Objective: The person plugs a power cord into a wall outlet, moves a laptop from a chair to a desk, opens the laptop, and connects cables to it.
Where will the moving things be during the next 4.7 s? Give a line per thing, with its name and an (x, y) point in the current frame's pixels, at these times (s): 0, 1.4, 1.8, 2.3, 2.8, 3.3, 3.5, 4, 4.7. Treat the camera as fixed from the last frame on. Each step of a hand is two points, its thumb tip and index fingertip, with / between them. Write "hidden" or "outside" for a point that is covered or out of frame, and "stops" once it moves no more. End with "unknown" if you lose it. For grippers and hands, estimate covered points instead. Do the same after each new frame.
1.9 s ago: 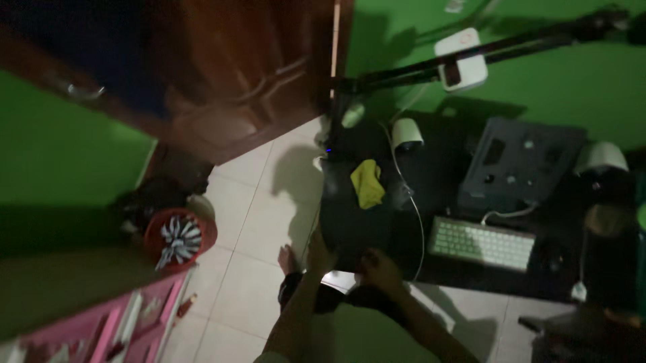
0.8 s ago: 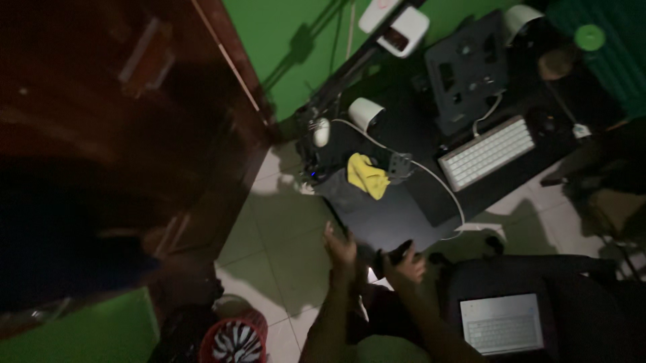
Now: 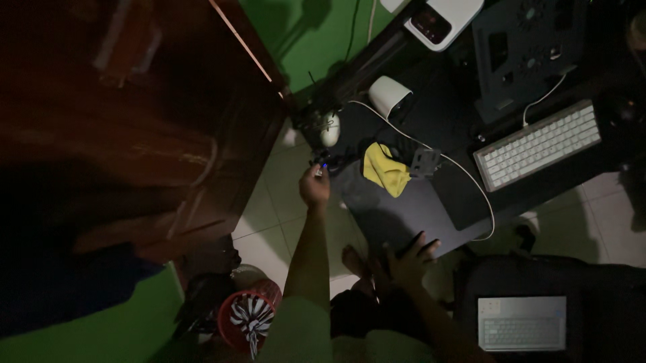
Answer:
black desk: (464, 151) (473, 145) (475, 151) (469, 145) (468, 147) (475, 143) (469, 138) hidden hidden
left hand: (326, 163)/(318, 159) (377, 221)/(353, 222) (386, 220)/(354, 219) (386, 222)/(354, 216) (385, 220)/(352, 214) (382, 220)/(351, 214) (380, 219)/(349, 213) (406, 191)/(388, 183) unknown
right hand: (381, 242)/(428, 226) (380, 242)/(422, 227) (381, 239)/(426, 224) (379, 236)/(426, 220) (379, 237)/(425, 220) (380, 238)/(430, 218) (381, 236)/(432, 217) (411, 196)/(427, 184) unknown

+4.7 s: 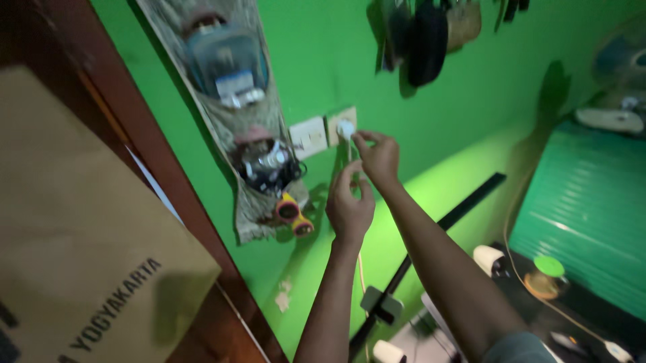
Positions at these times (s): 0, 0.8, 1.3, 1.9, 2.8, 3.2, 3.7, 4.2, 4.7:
black desk: (505, 323) (505, 323) (505, 323) outside outside outside outside outside outside
left hand: (366, 178)/(360, 164) (369, 145)/(348, 134) (379, 224)/(367, 204) outside outside outside outside outside outside
right hand: (354, 137)/(357, 134) (351, 133)/(353, 132) (361, 146)/(363, 144) outside outside outside outside outside outside

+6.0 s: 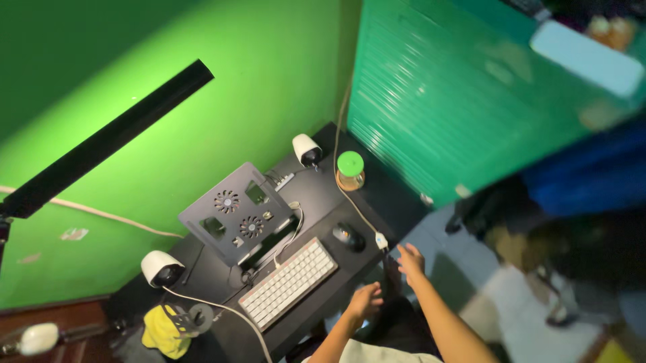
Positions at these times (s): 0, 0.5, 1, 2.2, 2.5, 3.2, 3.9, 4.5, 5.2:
black desk: (278, 257) (278, 257) (269, 263) (270, 258) (269, 257) (228, 293) stops
left hand: (380, 279)/(384, 283) (370, 254)/(377, 260) (366, 252)/(375, 264) (368, 252)/(378, 264) (368, 252)/(379, 264) (359, 265)/(368, 272) outside outside outside
right hand: (396, 241)/(405, 239) (396, 219)/(397, 231) (398, 217)/(402, 228) (398, 217)/(401, 228) (398, 216)/(399, 228) (396, 215)/(394, 230) (266, 335)/(276, 341) outside outside

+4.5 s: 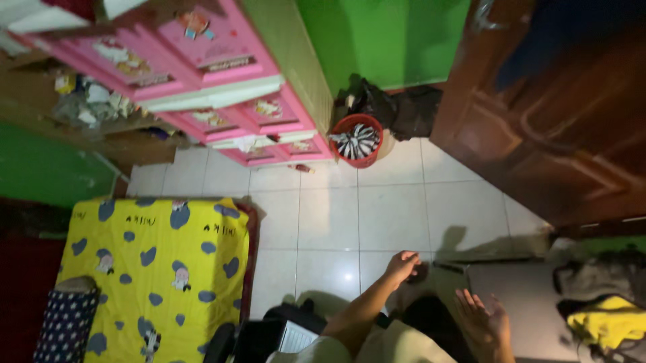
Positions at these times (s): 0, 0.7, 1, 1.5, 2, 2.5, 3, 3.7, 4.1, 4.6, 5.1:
black desk: (555, 318) (555, 318) (555, 318) (555, 318) outside outside outside outside outside outside outside
left hand: (424, 250)/(424, 252) (528, 241)/(520, 244) (542, 257)/(533, 260) (605, 263)/(614, 255) (625, 274)/(645, 251) (616, 275)/(587, 268) (604, 270)/(583, 270) (606, 271)/(590, 273) (611, 273)/(593, 276) (610, 269)/(587, 271) (581, 241)/(574, 236)
right hand: (494, 288)/(472, 285) (539, 292)/(515, 281) (502, 309)/(489, 300) (461, 280)/(448, 267) (482, 286)/(460, 281) (483, 285)/(445, 271) (483, 287)/(444, 270) (484, 288)/(445, 272) (486, 290)/(455, 276) (487, 288)/(452, 275) (471, 295)/(441, 291)

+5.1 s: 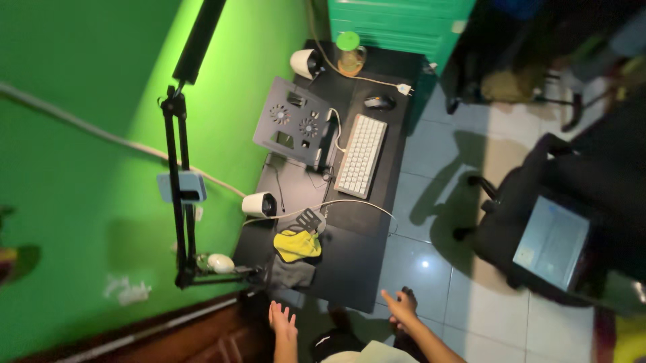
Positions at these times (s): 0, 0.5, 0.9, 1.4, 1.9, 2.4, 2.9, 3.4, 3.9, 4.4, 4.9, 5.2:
long white charging cable: (323, 205) (323, 205) (329, 204) (334, 189) (327, 255) (322, 273) (318, 267) (315, 264) (329, 268) (308, 265) stops
left hand: (272, 296)/(271, 297) (324, 314)/(321, 308) (325, 345)/(323, 337) (330, 270)/(331, 263) (321, 254)/(331, 245) (333, 269)/(337, 265) (335, 266)/(339, 263) (346, 266)/(348, 269) (410, 251)/(410, 252) (401, 216)/(391, 213) (389, 177)/(360, 156) (384, 169)/(356, 142)
right hand: (378, 286)/(395, 290) (386, 222)/(394, 205) (386, 206)/(389, 209) (385, 182)/(378, 181) (391, 279)/(388, 279) (397, 296)/(398, 293) (386, 289)/(387, 285) (422, 298)/(421, 296) (495, 278)/(487, 278) (467, 209)/(460, 210) (402, 127)/(398, 130) (357, 115)/(354, 112)

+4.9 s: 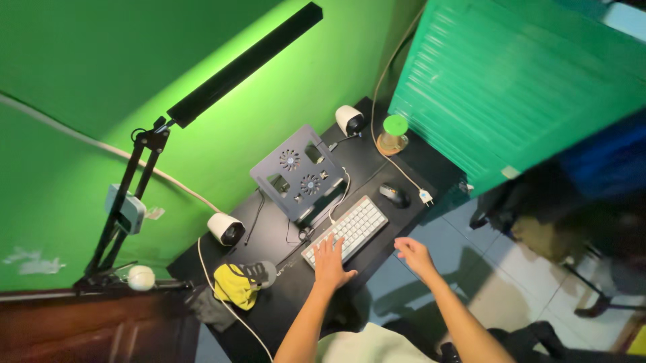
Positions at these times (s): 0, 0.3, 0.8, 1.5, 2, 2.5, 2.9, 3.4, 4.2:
short white keyboard cable: (343, 196) (343, 196) (346, 195) (348, 180) stops
thin black cable: (301, 235) (301, 235) (301, 235) (301, 235) (301, 235) (301, 235) (300, 235) (305, 226) (311, 215)
left hand: (355, 274)/(341, 238) (358, 262)/(348, 220) (357, 251)/(341, 212) (357, 230)/(340, 195) (360, 234)/(344, 198) (323, 238)/(304, 239) (308, 228)/(304, 235) (303, 224)/(307, 228) (302, 216)/(304, 215)
right hand: (394, 238)/(391, 236) (362, 198)/(362, 193) (342, 174)/(342, 161) (336, 161)/(335, 156) (347, 179)/(348, 174) (331, 218)/(334, 217) (330, 224)/(333, 222) (318, 224)/(315, 220) (317, 206)/(320, 212)

